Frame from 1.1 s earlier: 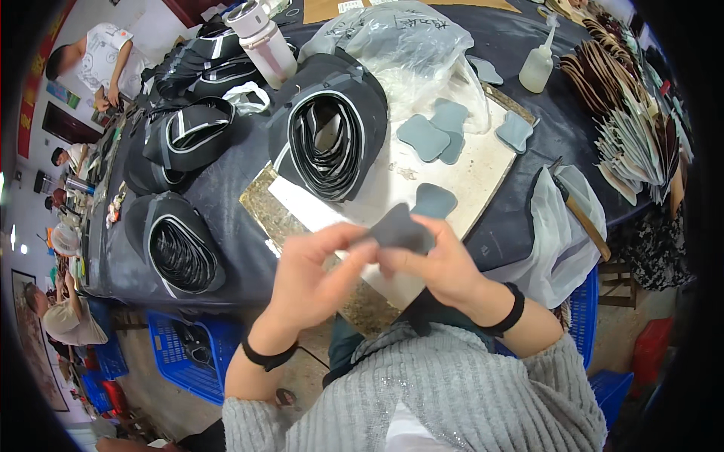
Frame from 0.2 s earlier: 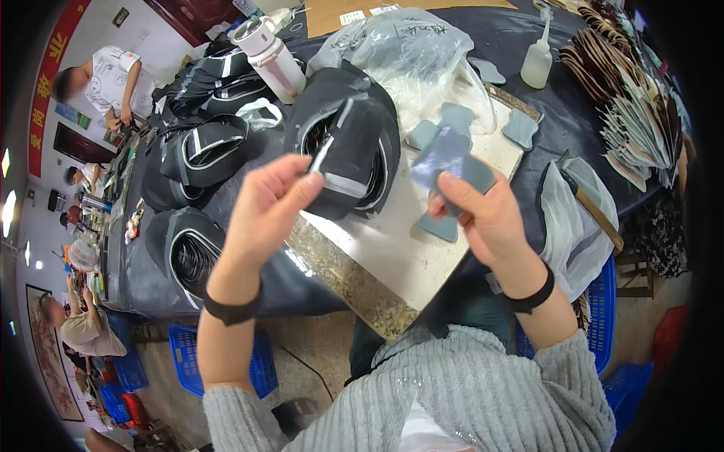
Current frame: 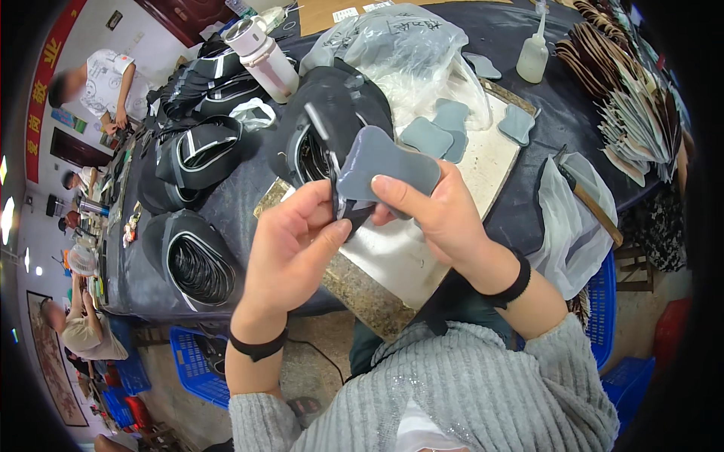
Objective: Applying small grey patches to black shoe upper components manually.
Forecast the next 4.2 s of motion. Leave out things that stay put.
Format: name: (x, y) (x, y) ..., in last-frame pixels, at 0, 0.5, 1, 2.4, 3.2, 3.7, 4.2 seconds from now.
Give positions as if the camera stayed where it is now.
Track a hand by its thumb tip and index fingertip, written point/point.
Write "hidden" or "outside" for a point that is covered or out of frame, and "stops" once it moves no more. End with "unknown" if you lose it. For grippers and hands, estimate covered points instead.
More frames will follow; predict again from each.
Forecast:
black shoe upper piece: (337, 164) (336, 169) (332, 168) (334, 190) (329, 198) (321, 193) (317, 194)
thin translucent grey patch: (376, 165) (388, 208) (388, 209) (377, 190) (384, 198) (363, 181) (372, 185)
stack of grey patches: (402, 172) (406, 207) (402, 209) (388, 189) (398, 197) (451, 177) hidden
left hand: (340, 219)/(351, 189) (347, 238)/(365, 196) (351, 230)/(362, 197) (369, 215)/(373, 201) (367, 216)/(373, 204) (341, 209)/(349, 193) (364, 211)/(365, 196)
right hand: (379, 188)/(374, 180) (387, 228)/(390, 224) (385, 227)/(386, 221) (394, 209)/(393, 182) (403, 192)/(397, 192) (466, 164)/(472, 161) (395, 193)/(391, 182)

